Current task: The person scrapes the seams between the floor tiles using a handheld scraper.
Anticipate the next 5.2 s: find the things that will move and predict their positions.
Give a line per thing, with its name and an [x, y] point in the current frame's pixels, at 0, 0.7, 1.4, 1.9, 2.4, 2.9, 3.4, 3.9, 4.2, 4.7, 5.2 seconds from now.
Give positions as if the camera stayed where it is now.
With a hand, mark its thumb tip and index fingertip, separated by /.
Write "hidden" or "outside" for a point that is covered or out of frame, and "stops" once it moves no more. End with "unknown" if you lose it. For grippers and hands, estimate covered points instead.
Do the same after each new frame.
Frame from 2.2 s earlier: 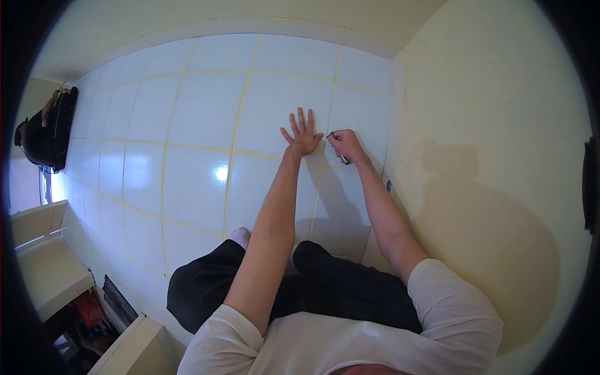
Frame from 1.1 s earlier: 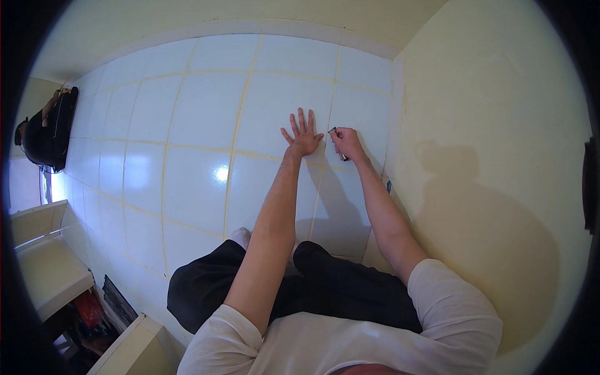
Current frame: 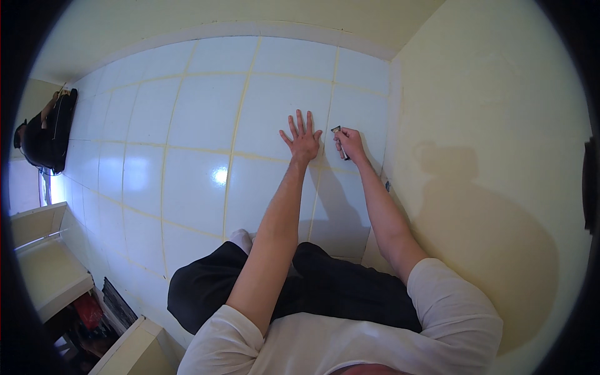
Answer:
metal hand scraper with black ends: [341, 143] [342, 143] [348, 147] [348, 148] [349, 148] [347, 147] [347, 147] [354, 146] [340, 142] [350, 141] [354, 144]
right hand: [336, 132]/[336, 139] [338, 132]/[337, 139] [341, 137]/[344, 144] [340, 136]/[343, 145] [339, 137]/[344, 146] [340, 135]/[344, 146] [337, 136]/[342, 146] [348, 133]/[348, 141] [334, 128]/[335, 138] [347, 129]/[346, 138] [348, 132]/[349, 141]

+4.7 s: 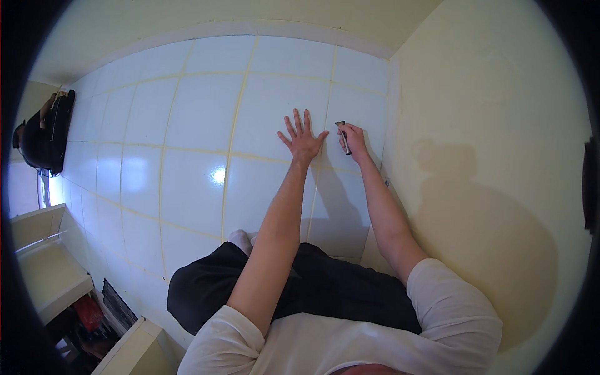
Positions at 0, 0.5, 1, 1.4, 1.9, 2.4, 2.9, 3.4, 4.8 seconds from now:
left hand: [327, 132]/[303, 106] [333, 144]/[309, 104] unknown
right hand: [340, 126]/[339, 134] [342, 129]/[342, 138] [329, 138]/[333, 146] [330, 140]/[335, 147] [332, 140]/[336, 147] [340, 133]/[343, 142] [333, 126]/[334, 136] [338, 128]/[338, 137] [328, 124]/[328, 133]

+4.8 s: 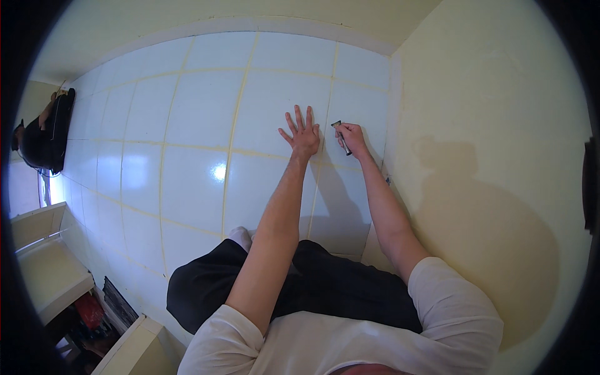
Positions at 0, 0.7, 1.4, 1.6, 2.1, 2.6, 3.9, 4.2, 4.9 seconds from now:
metal hand scraper with black ends: [342, 139] [352, 141] [349, 143] [349, 146] [351, 145] [350, 146] [364, 142] [358, 140] [348, 145]
left hand: [321, 128]/[306, 106] [337, 134]/[320, 110] unknown
right hand: [336, 126]/[336, 134] [346, 128]/[346, 137] [341, 134]/[345, 144] [341, 134]/[345, 144] [342, 135]/[345, 145] [341, 135]/[345, 145] [358, 129]/[356, 137] [353, 126]/[352, 135] [338, 135]/[343, 144]

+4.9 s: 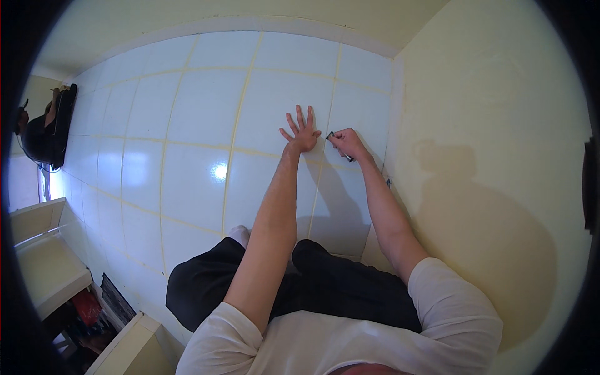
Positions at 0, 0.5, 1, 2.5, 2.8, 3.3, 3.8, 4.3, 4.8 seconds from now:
right hand: [330, 138]/[335, 146] [331, 136]/[336, 146] [329, 137]/[335, 144] [338, 136]/[342, 148] [341, 131]/[344, 145] [336, 135]/[340, 147] [332, 138]/[337, 148] [334, 133]/[337, 144] [330, 141]/[337, 152]

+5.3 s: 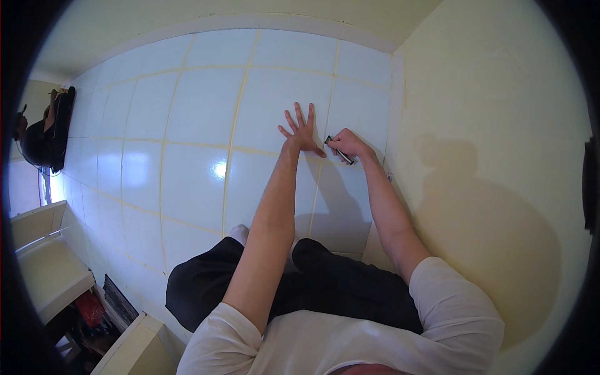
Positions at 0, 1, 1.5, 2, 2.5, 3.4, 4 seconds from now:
metal hand scraper with black ends: [339, 151] [338, 150] [338, 153] [337, 154] [348, 140] [363, 146] [339, 143]
right hand: [329, 145]/[337, 153] [329, 140]/[338, 151] [328, 144]/[338, 153] [327, 145]/[337, 152] [344, 126]/[344, 137] [348, 142]/[364, 150] [331, 144]/[339, 152]

